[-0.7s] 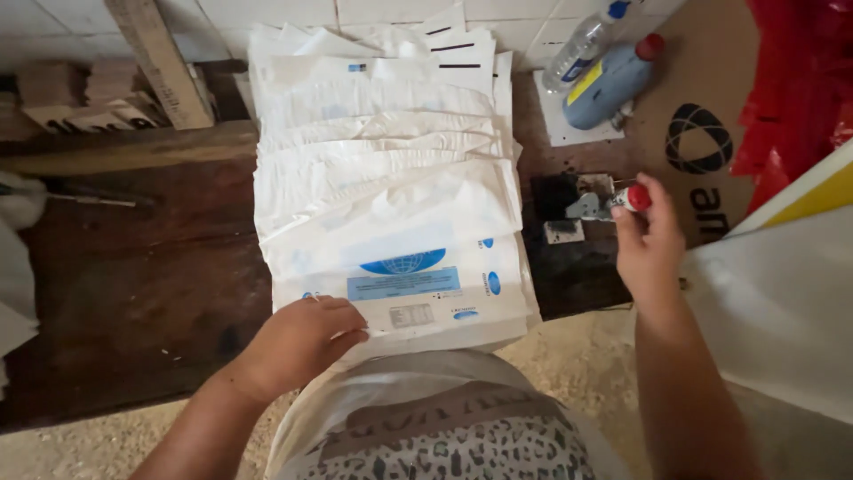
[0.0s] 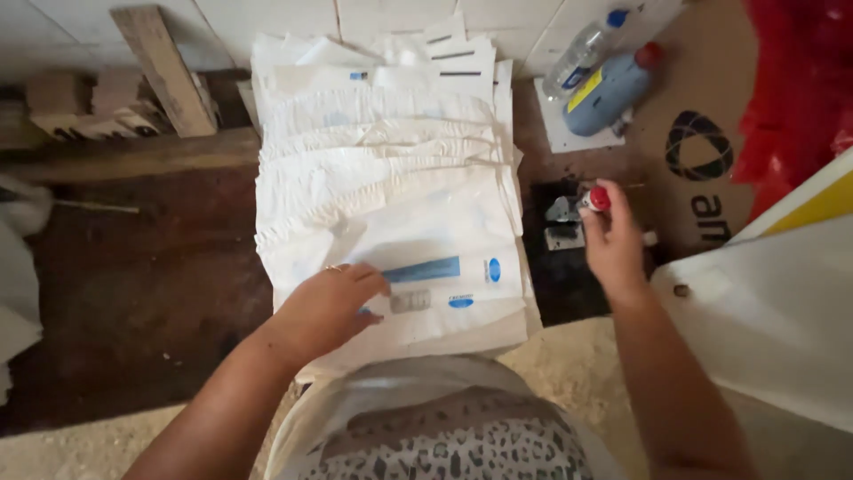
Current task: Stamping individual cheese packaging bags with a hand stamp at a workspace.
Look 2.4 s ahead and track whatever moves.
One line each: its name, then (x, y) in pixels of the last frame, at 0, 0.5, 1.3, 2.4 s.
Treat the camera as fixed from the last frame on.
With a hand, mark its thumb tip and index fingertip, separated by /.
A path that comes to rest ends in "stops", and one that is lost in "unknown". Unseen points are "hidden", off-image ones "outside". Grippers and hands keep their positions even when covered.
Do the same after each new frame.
hand stamp with red knob: (578, 205) (488, 273) (563, 266) (470, 263)
white cheese bag with blue print: (400, 240) (377, 243) stops
white cheese bag with blue print: (420, 296) (420, 296) (407, 296) (391, 263)
left hand: (371, 317)/(382, 291) (357, 363)/(379, 320) (356, 321)/(356, 314) (357, 361)/(373, 316)
right hand: (586, 211)/(603, 182) (505, 282)/(509, 245) (582, 279)/(608, 239) (477, 267)/(489, 230)

